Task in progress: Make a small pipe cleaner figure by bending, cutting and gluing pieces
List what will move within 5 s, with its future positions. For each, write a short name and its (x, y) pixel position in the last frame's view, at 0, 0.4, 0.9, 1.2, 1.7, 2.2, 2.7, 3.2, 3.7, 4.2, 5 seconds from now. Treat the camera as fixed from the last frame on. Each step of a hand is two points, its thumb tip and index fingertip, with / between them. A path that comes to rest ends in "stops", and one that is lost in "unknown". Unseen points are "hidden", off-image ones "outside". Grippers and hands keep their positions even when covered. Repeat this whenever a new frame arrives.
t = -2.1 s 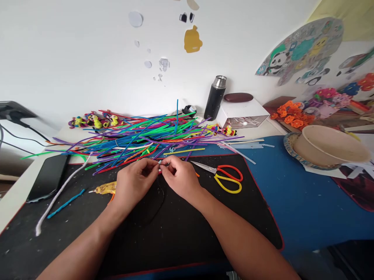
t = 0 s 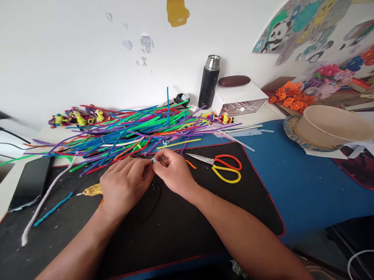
small light blue zigzag pipe cleaner piece: (154, 159) (147, 158) (146, 157) (147, 156) (148, 157) (153, 157) (153, 158) (152, 159) (125, 143) (79, 205) (87, 237)
yellow hot glue gun: (95, 191) (95, 191) (95, 191) (95, 191) (95, 191) (95, 191) (95, 191) (95, 191) (95, 191) (87, 199) (36, 222)
left hand: (149, 163)/(150, 165) (142, 162)/(143, 165) (144, 157)/(140, 161) (145, 157)/(143, 161) (150, 158)/(146, 162) (151, 158)/(150, 157) (149, 158)/(150, 158) (151, 160)/(150, 166) (119, 142)/(122, 150) (66, 206)/(84, 208) (71, 235)/(93, 236)
right hand: (154, 164)/(156, 164) (163, 159)/(164, 160) (160, 156)/(163, 163) (156, 157)/(154, 155) (152, 157)/(153, 162) (158, 158)/(159, 162) (157, 156)/(158, 161) (156, 157)/(157, 162) (131, 185)/(136, 188) (110, 211)/(116, 205) (76, 209)/(99, 212)

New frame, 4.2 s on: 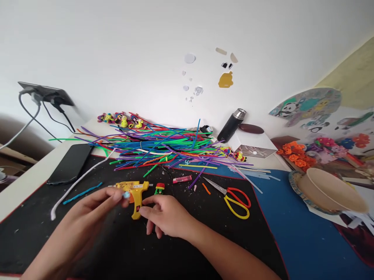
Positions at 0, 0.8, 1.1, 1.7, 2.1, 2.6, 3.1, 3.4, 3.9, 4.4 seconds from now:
small light blue zigzag pipe cleaner piece: (126, 195) (127, 225) (152, 233) (198, 214) (186, 148) (183, 146) (186, 147) stops
yellow hot glue gun: (134, 192) (112, 198) (133, 185) (193, 164) (226, 156) (213, 157) (213, 160) stops
left hand: (123, 193)/(124, 200) (121, 219)/(128, 227) (147, 223)/(151, 233) (196, 204)/(196, 215) (186, 145)/(179, 152) (183, 142)/(176, 148) (185, 145)/(177, 151) stops
right hand: (139, 209)/(138, 206) (126, 198)/(130, 207) (139, 194)/(135, 206) (190, 166)/(179, 177) (216, 156)/(205, 159) (203, 161)/(191, 167) (199, 163)/(192, 175) (197, 164)/(194, 178) stops

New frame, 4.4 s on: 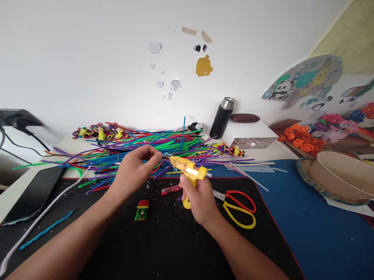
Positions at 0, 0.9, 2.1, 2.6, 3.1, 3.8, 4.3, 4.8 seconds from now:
right hand: (179, 174)/(181, 192) (181, 173)/(183, 193) (183, 172)/(184, 191) (182, 173)/(183, 191) (182, 173)/(183, 190) (177, 176)/(180, 193) (178, 176)/(176, 187) (179, 174)/(177, 188)

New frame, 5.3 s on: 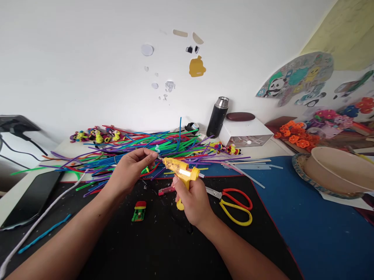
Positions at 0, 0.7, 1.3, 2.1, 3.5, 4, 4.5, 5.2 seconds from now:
small light blue zigzag pipe cleaner piece: (158, 150) (159, 151) (159, 152) (159, 151) (124, 159) (122, 175) (134, 180) (150, 182)
yellow hot glue gun: (183, 172) (184, 172) (183, 173) (183, 172) (141, 223) (122, 238) (123, 258) (123, 258)
left hand: (160, 153)/(155, 160) (161, 154)/(157, 160) (161, 154)/(156, 161) (161, 154)/(156, 161) (125, 164)/(120, 176) (122, 179)/(117, 194) (133, 184)/(131, 195) (149, 189)/(147, 200)
right hand: (174, 176)/(176, 194) (175, 176)/(179, 196) (174, 176)/(179, 195) (174, 176)/(179, 194) (138, 239)/(147, 228) (119, 248)/(129, 230) (146, 198)/(148, 199) (150, 196)/(151, 193)

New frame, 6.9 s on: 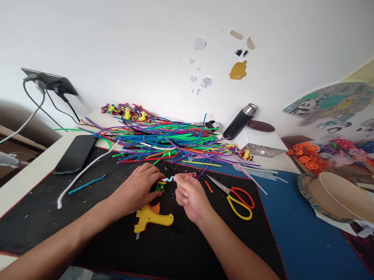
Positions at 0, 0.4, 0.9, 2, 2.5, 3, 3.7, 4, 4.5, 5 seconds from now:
green and red pipe cleaner figure: (161, 187) (164, 181) (168, 182) stops
left hand: (160, 192)/(165, 181) (164, 186)/(166, 174) (167, 188)/(172, 173) (174, 176)/(176, 174) stops

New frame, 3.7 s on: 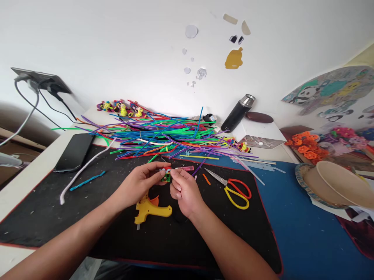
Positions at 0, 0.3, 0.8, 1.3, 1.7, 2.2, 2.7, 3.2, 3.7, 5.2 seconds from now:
small light blue zigzag pipe cleaner piece: (168, 171) (167, 172) (167, 171) (167, 172) (166, 173) (167, 175) (168, 173) (169, 174) (169, 175) (193, 148)
green and red pipe cleaner figure: (167, 177) (166, 177) (166, 177) (166, 177) (166, 178) (166, 180) (168, 179) (168, 179) (168, 180) (192, 153)
left hand: (170, 171)/(173, 166) (169, 169)/(171, 167) (168, 168)/(171, 166) (169, 170)/(171, 167) (165, 171)/(169, 167) (166, 172)/(171, 167) (165, 168)/(173, 166) (165, 171)/(171, 166) (166, 172)/(170, 169) (194, 146)/(195, 143)
right hand: (171, 169)/(174, 176) (170, 170)/(173, 177) (170, 170)/(173, 177) (171, 170)/(175, 178) (171, 170)/(174, 178) (171, 172)/(170, 176) (174, 171)/(172, 175) (174, 172)/(173, 177) (174, 174)/(172, 176) (200, 146)/(194, 158)

